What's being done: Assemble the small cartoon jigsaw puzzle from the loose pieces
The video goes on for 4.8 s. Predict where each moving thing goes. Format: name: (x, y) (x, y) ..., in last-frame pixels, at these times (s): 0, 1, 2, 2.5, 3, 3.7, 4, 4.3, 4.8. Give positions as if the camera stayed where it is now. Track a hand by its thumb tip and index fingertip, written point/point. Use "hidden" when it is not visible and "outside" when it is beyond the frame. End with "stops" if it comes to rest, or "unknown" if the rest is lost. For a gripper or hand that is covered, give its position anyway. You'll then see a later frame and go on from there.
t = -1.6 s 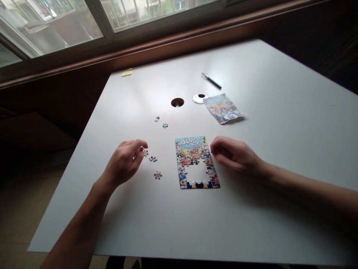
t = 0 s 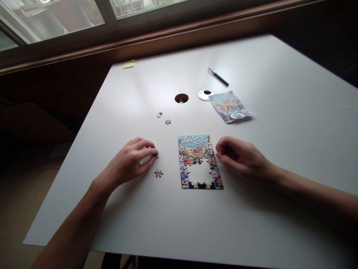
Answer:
dark red multicoloured jigsaw piece: hidden hidden hidden (142, 146) (142, 145) (146, 146) (185, 167) (200, 178) (203, 176)
left hand: (152, 158)/(159, 155) (153, 157)/(156, 157) (142, 151)/(147, 151) (128, 142)/(133, 142) (140, 146)/(147, 143) (146, 149)/(150, 145) (182, 174)/(185, 164) (196, 187)/(198, 178) (200, 189)/(201, 172)
right hand: (219, 157)/(221, 156) (219, 158)/(221, 156) (219, 158)/(221, 156) (218, 158)/(220, 155) (219, 158)/(220, 156) (219, 158)/(220, 157) (214, 167)/(213, 167) (209, 179)/(208, 177) (211, 173)/(211, 176)

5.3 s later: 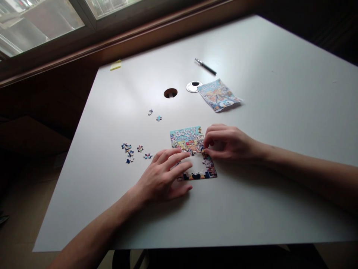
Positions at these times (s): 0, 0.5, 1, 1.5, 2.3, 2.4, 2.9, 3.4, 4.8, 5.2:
dark red multicoloured jigsaw piece: (205, 152) (204, 153) (198, 175) (135, 139) (139, 140) stops
orange and blue jigsaw piece: (140, 149) (140, 149) (140, 149) (140, 149) (140, 148) (137, 145) (169, 157) (169, 159) (140, 145) (140, 150)
left hand: (190, 186)/(193, 166) (191, 190)/(194, 168) (192, 186)/(198, 185) (132, 142)/(135, 142) (138, 149)/(141, 148) (138, 147)/(139, 147) (169, 163)/(169, 152) (170, 166)/(168, 156) (138, 148)/(140, 145) (134, 144)/(136, 142)
right hand: (207, 149)/(209, 150) (208, 153)/(209, 154) (206, 178)/(204, 182) (211, 140)/(212, 141) (208, 142)/(209, 144) stops

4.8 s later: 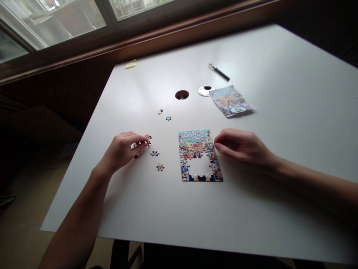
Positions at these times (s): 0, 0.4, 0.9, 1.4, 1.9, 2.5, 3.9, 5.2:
pink and orange jigsaw piece: (161, 167) (161, 167) (161, 167) (161, 167) (161, 167) (162, 166) (187, 162) hidden
left hand: (146, 144)/(149, 142) (143, 140)/(145, 138) (139, 139)/(143, 138) (135, 140)/(138, 141) (137, 143)/(141, 142) (160, 166)/(163, 166) (188, 172)/(187, 159) (188, 177)/(194, 165)
right hand: (216, 148)/(217, 148) (216, 147)/(217, 147) (216, 147)/(216, 148) (217, 147)/(217, 148) (216, 147)/(217, 148) (216, 147)/(217, 149) (212, 161)/(210, 159) (211, 156)/(210, 153)

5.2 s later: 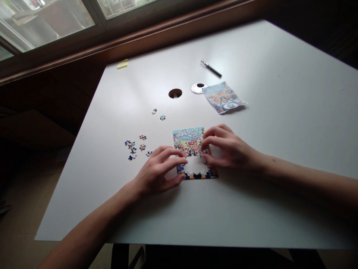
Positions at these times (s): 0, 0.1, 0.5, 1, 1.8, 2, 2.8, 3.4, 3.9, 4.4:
left hand: (184, 175)/(189, 164) (186, 182)/(192, 164) stops

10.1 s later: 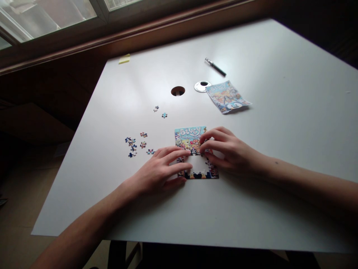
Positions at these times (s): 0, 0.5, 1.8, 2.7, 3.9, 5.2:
dark red multicoloured jigsaw piece: (144, 134) (144, 134) (144, 134) (151, 135) (184, 157) (187, 157)
dark blue and white jigsaw piece: (128, 139) (128, 139) (140, 139) stops
left hand: (184, 179)/(194, 170) (127, 141)/(130, 137) (132, 131)/(137, 124) (150, 135)/(151, 134) (184, 160)/(183, 157) (181, 166)/(188, 162)
right hand: (207, 154)/(202, 154) (208, 154)/(202, 154) (209, 152)/(204, 154) (211, 148)/(206, 147) (206, 156)/(200, 155) (205, 156)/(201, 156)

